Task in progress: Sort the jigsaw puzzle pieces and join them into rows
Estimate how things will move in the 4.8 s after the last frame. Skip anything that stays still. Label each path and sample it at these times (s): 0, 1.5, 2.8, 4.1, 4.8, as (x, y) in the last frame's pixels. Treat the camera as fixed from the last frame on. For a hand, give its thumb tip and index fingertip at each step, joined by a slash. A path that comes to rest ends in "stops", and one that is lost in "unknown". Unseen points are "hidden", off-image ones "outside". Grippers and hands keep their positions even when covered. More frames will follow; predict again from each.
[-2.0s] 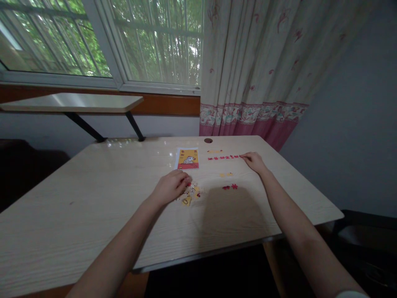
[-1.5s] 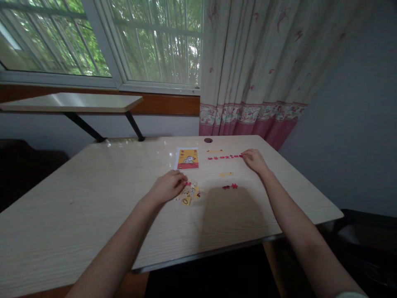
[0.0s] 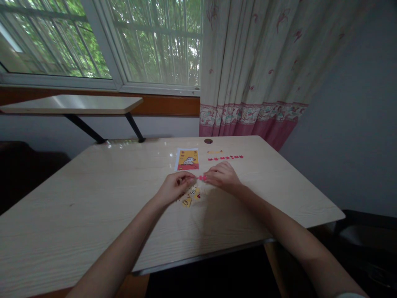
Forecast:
red puzzle piece: (202, 178) (218, 189) hidden (217, 189) (217, 189)
red puzzle piece: hidden hidden hidden (227, 158) (227, 169)
left hand: (193, 181)/(194, 181) (186, 181)/(188, 182) (194, 188)/(195, 187) (185, 178)/(186, 179) (183, 178)/(184, 178)
right hand: (206, 180)/(206, 175) (222, 190)/(220, 187) (205, 189)/(205, 190) (226, 162)/(224, 157) (230, 172)/(228, 168)

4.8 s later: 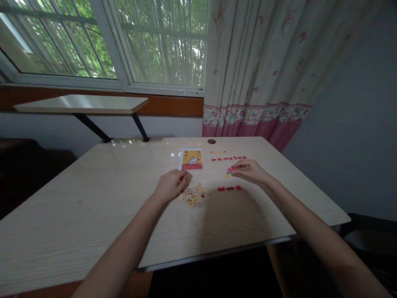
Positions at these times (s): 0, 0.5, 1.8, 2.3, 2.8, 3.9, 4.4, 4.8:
red puzzle piece: (231, 170) (246, 186) stops
left hand: (187, 177)/(188, 178) (187, 178)/(189, 178) (192, 197)/(194, 197) (192, 181)/(195, 184) (198, 179)/(201, 179) (197, 181)/(197, 177) (197, 183)/(199, 185) (197, 180)/(196, 182)
right hand: (234, 173)/(232, 169) (249, 189)/(247, 186) (248, 183)/(245, 181) (207, 181)/(205, 181) (203, 181)/(203, 180) (202, 184)/(201, 179) (203, 182)/(200, 178) (202, 183)/(199, 176)

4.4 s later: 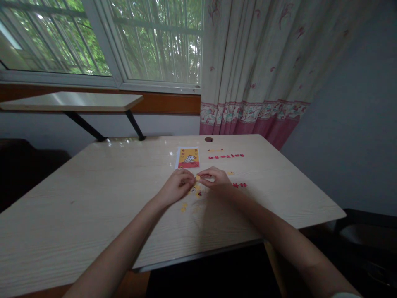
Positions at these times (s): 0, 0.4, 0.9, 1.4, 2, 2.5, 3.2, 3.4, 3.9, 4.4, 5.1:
yellow puzzle piece: (198, 178) (197, 178) (198, 174) (208, 163) (220, 149) (226, 150) stops
right hand: (200, 180)/(197, 176) (198, 182)/(196, 174) (201, 177)/(200, 170) (212, 168)/(210, 161) (223, 153)/(222, 148) (227, 152)/(227, 150) (205, 182)/(200, 176) (203, 182)/(201, 179) (202, 177)/(200, 178) (200, 178)/(199, 179) (197, 182)/(197, 174)

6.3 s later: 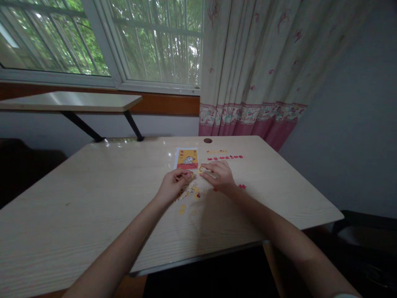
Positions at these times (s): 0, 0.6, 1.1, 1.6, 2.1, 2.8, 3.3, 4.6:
yellow puzzle piece with dark marking: (202, 169) (224, 155) (224, 153) (230, 151) stops
yellow puzzle piece: hidden hidden hidden (189, 177) (189, 177) (193, 177) (197, 173) (235, 151)
left hand: (191, 176)/(192, 175) (190, 181)/(192, 180) (190, 181)/(193, 179) (188, 178)/(191, 177) (189, 178)/(191, 176) (194, 177)/(191, 174) (190, 174)/(191, 172) (180, 177)/(183, 176)
right hand: (201, 174)/(201, 166) (221, 160)/(221, 153) (223, 159)/(223, 152) (231, 153)/(231, 151) (230, 154)/(230, 151) (197, 181)/(196, 173) (201, 178)/(200, 171) (237, 151)/(239, 149)

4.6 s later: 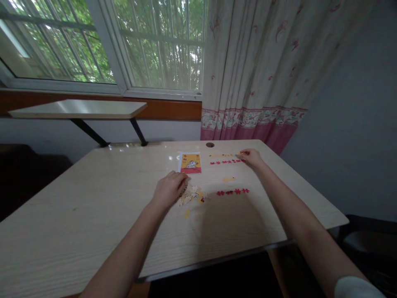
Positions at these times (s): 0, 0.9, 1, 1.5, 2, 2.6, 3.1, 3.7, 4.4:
red puzzle piece: hidden hidden hidden hidden (207, 180) (200, 185) (204, 182) (220, 168) (249, 159)
left hand: (184, 182)/(186, 181) (185, 183)/(188, 182) (185, 183)/(188, 182) (190, 187)/(192, 185) (198, 185)/(199, 186) (198, 185)/(197, 188) (197, 183)/(196, 186) (192, 187)/(194, 186) (192, 204)/(188, 207)
right hand: (239, 155)/(241, 153) (221, 164)/(219, 163) (211, 184)/(209, 183) (200, 215)/(203, 213) (208, 179)/(208, 182) (202, 186)/(202, 182) (207, 186)/(206, 179) (221, 171)/(221, 165) (249, 161)/(250, 159)

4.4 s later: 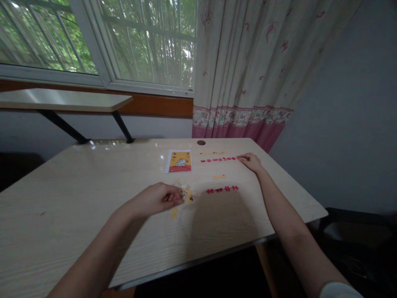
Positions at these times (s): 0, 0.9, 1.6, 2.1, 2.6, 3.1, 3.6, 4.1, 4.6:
plain yellow puzzle piece: (174, 213) (174, 210) (184, 199) (189, 183) (191, 182) (212, 160) (216, 159) (209, 177) (208, 179)
left hand: (180, 203)/(176, 207) (172, 217)/(177, 209) (183, 203)/(184, 204) (190, 185)/(184, 184) (188, 182)/(185, 177) (174, 169)/(174, 170) (165, 180)/(166, 180) stops
right hand: (240, 159)/(240, 158) (230, 159)/(229, 157) (196, 189)/(194, 188) (193, 188)/(192, 181) (195, 185)/(194, 179) (214, 163)/(214, 159) (217, 162)/(216, 157) (212, 179)/(211, 176) (211, 180)/(210, 178)

